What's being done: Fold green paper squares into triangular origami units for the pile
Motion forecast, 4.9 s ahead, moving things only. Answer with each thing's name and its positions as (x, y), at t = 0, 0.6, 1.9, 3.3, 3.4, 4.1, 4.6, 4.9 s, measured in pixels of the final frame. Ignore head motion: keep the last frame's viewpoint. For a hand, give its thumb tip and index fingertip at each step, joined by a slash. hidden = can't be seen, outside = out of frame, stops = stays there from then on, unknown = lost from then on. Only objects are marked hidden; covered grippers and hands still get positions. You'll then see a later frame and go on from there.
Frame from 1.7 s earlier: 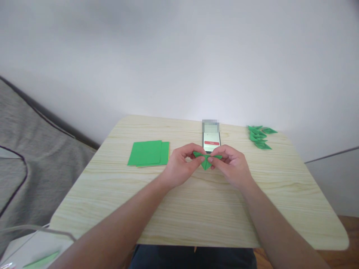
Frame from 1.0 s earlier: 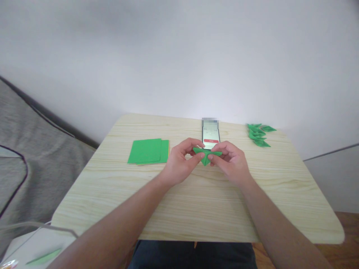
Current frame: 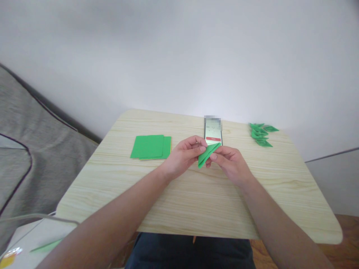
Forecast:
folded green origami paper: (208, 154) (207, 154) (207, 157) (208, 146) (208, 146) (211, 153) (210, 173) (211, 174)
left hand: (208, 148)/(206, 148) (207, 148)/(206, 147) (208, 151)/(206, 150) (210, 150)/(206, 149) (210, 150)/(206, 149) (206, 161)/(208, 157) (203, 178)/(205, 181) (204, 178)/(205, 181)
right hand: (211, 157)/(208, 158) (210, 157)/(208, 157) (211, 163)/(211, 147) (213, 154)/(213, 151) (213, 153)/(213, 151) (211, 158)/(211, 158) (213, 179)/(211, 180) (221, 180)/(219, 180)

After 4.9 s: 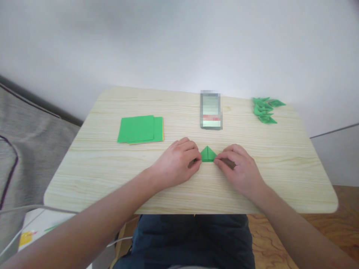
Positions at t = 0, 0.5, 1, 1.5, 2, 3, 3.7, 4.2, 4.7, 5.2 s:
folded green origami paper: (208, 155) (208, 155) (208, 155) (209, 155) (208, 154) (208, 154) (211, 155) (214, 150) (215, 144) (212, 157)
left hand: (200, 160)/(201, 163) (200, 158)/(198, 160) (198, 157)/(196, 159) (197, 156)/(197, 157) (195, 156)/(199, 157) (197, 154)/(200, 150) (204, 156)/(214, 148) (212, 154)/(217, 153) (218, 148)/(214, 142) (204, 156)/(208, 158)
right hand: (219, 160)/(216, 161) (216, 159)/(217, 160) (217, 157)/(220, 159) (224, 157)/(222, 155) (211, 158)/(215, 160) (221, 156)/(217, 153) (224, 158)/(220, 153) (226, 156)/(222, 149) (222, 152)/(221, 151) (220, 160)/(217, 161)

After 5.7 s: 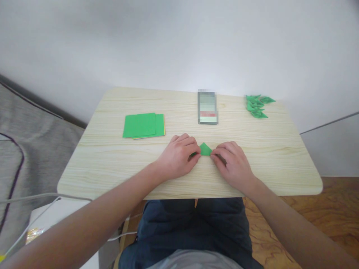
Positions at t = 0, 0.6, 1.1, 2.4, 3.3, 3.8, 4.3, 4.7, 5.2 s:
left hand: (199, 155)/(199, 156) (198, 155)/(195, 155) (195, 153)/(192, 154) (207, 153)/(201, 151) (192, 152)/(199, 153) (188, 154)/(195, 155) (192, 157)/(195, 159) (202, 151)/(205, 143) (200, 150)/(202, 145)
right hand: (213, 156)/(212, 155) (214, 155)/(215, 155) (214, 152)/(217, 154) (215, 151)/(217, 154) (219, 153)/(210, 153) (206, 153)/(209, 153) (210, 152)/(208, 149) (213, 151)/(210, 146) (213, 148)/(212, 147)

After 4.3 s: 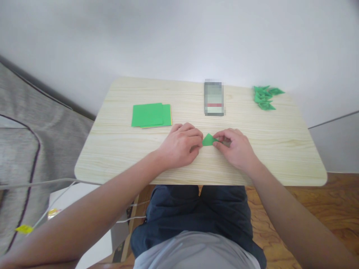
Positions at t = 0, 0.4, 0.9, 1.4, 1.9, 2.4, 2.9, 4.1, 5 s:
folded green origami paper: (209, 140) (211, 139) (210, 139) (207, 136) (211, 110) (212, 114) (211, 113) (211, 114) (215, 112)
left hand: (198, 146)/(201, 148) (208, 140)/(211, 133) (206, 140)/(208, 135) (208, 138)/(207, 133) (211, 108)/(208, 110) (212, 109)/(211, 108) (210, 107)/(208, 109) (210, 107)/(209, 109) (209, 103)/(212, 105)
right hand: (215, 142)/(214, 139) (218, 141)/(215, 137) (219, 139)/(217, 137) (219, 133)/(218, 127) (215, 114)/(213, 119) (213, 116)/(210, 119) (214, 115)/(211, 121) (214, 118)/(213, 119) (218, 115)/(215, 118)

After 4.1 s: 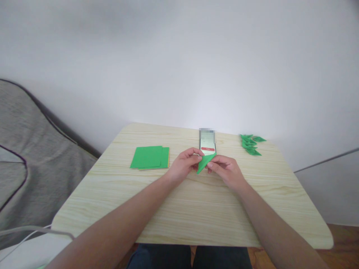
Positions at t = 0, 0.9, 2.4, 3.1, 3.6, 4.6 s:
folded green origami paper: (205, 161) (209, 161) (212, 166) (207, 162) (205, 164) (205, 159)
left hand: (204, 157)/(203, 156) (203, 155)/(206, 154) (211, 163)/(218, 162) (204, 156)/(208, 161) (204, 156)/(205, 163) (209, 166)/(205, 149)
right hand: (208, 165)/(207, 166) (211, 163)/(209, 164) (208, 164)/(215, 163) (208, 164)/(209, 165) stops

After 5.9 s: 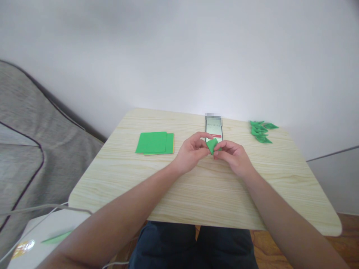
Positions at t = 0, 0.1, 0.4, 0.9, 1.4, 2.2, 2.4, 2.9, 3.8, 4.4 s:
folded green origami paper: (212, 145) (214, 146) (215, 145) (214, 145) (212, 148) (215, 150) (216, 150) (215, 152) (214, 145) (215, 148)
left hand: (212, 152)/(213, 141) (212, 152)/(214, 145) (214, 152)/(215, 149) (213, 149)/(216, 147) (210, 148)/(212, 147) (211, 146)/(210, 146) (212, 146)/(212, 146) (214, 148)/(210, 150) (210, 142)/(208, 144) (212, 145)/(210, 147)
right hand: (214, 154)/(215, 151) (215, 152)/(216, 151) (216, 151)/(219, 150) (219, 150)/(218, 148) (216, 153)/(215, 149) (219, 145)/(220, 146) (220, 145)/(219, 147) (217, 147)/(217, 152) stops

